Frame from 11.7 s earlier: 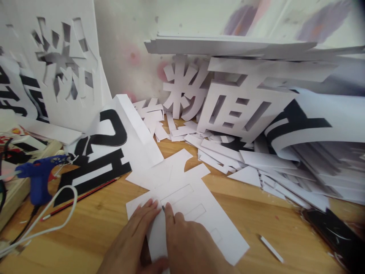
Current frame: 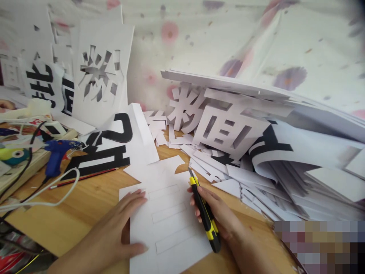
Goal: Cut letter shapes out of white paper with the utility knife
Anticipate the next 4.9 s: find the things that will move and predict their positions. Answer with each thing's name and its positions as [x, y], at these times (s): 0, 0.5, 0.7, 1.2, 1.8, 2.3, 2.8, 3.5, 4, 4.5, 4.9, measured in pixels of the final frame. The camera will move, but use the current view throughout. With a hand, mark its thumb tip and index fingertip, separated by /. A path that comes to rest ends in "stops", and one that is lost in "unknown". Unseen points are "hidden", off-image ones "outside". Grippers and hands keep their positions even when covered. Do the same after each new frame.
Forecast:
yellow and black utility knife: [204, 211] [205, 212] [205, 218] [202, 222] [210, 216] [207, 215] stops
white paper character with traced rectangles: [164, 213] [165, 215] [165, 215] [162, 211] [155, 212] [154, 214] [154, 217] [154, 215] [157, 214] stops
white rectangular paper strip: [139, 227] [109, 210] [115, 188] [113, 173] [113, 173] [112, 174] [167, 210] [178, 216] [169, 216] [176, 215] [177, 216]
left hand: [135, 238]/[145, 201] [109, 210]/[118, 181] [117, 195]/[127, 179] [163, 212]/[160, 180] [143, 217]/[152, 181] [117, 186]/[117, 169] [162, 228]/[167, 198] [185, 241]/[174, 203] [158, 243]/[169, 201] stops
right hand: [197, 186]/[189, 192] [198, 186]/[190, 191] [196, 189]/[188, 195] [194, 195]/[187, 202] [202, 186]/[196, 193] [199, 189]/[193, 194] stops

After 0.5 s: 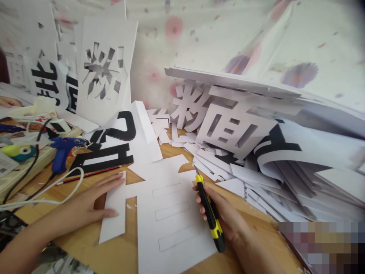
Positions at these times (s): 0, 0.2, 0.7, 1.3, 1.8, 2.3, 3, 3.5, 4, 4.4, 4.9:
yellow and black utility knife: [209, 211] [209, 216] [207, 221] [215, 215] [211, 214] stops
white paper character with traced rectangles: [170, 213] [170, 213] [166, 209] [159, 210] [158, 211] [158, 214] [158, 212] [160, 211] stops
white rectangular paper strip: [114, 207] [119, 185] [118, 170] [118, 170] [116, 172] [172, 208] [183, 214] [174, 214] [181, 214] stops
left hand: [113, 207]/[122, 178] [121, 192]/[131, 176] [166, 210]/[163, 178] [147, 214]/[155, 179] [121, 183]/[121, 167] [166, 226]/[170, 196] [189, 239]/[178, 201] [162, 240]/[173, 199] stops
right hand: [202, 184]/[194, 189] [200, 188]/[192, 193] [198, 194]/[191, 200] [206, 185]/[200, 191] [203, 187]/[196, 192] [203, 187]/[197, 193] stops

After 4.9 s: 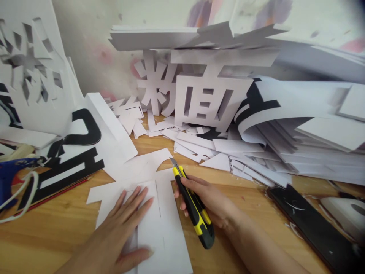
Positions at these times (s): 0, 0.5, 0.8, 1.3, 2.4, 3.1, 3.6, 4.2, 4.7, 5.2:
yellow and black utility knife: [193, 205] [193, 205] [193, 205] [193, 205] [188, 214] [171, 215] [165, 213] [175, 216] stops
right hand: [180, 177]/[179, 184] [180, 177]/[178, 183] [180, 178]/[178, 184] [180, 178]/[178, 184] [176, 194]/[173, 183] [174, 230]/[168, 194] [170, 231]/[165, 195] [172, 226]/[182, 190] [171, 231]/[180, 192] [171, 231]/[178, 193]

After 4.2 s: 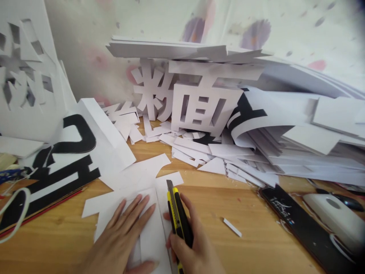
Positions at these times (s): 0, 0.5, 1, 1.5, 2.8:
yellow and black utility knife: [179, 223] [177, 221] [177, 222] [177, 221] [166, 221]
right hand: [177, 234]/[183, 196] [175, 239]/[181, 198] [176, 239]/[179, 199] [175, 238]/[177, 198] [173, 252]/[163, 202]

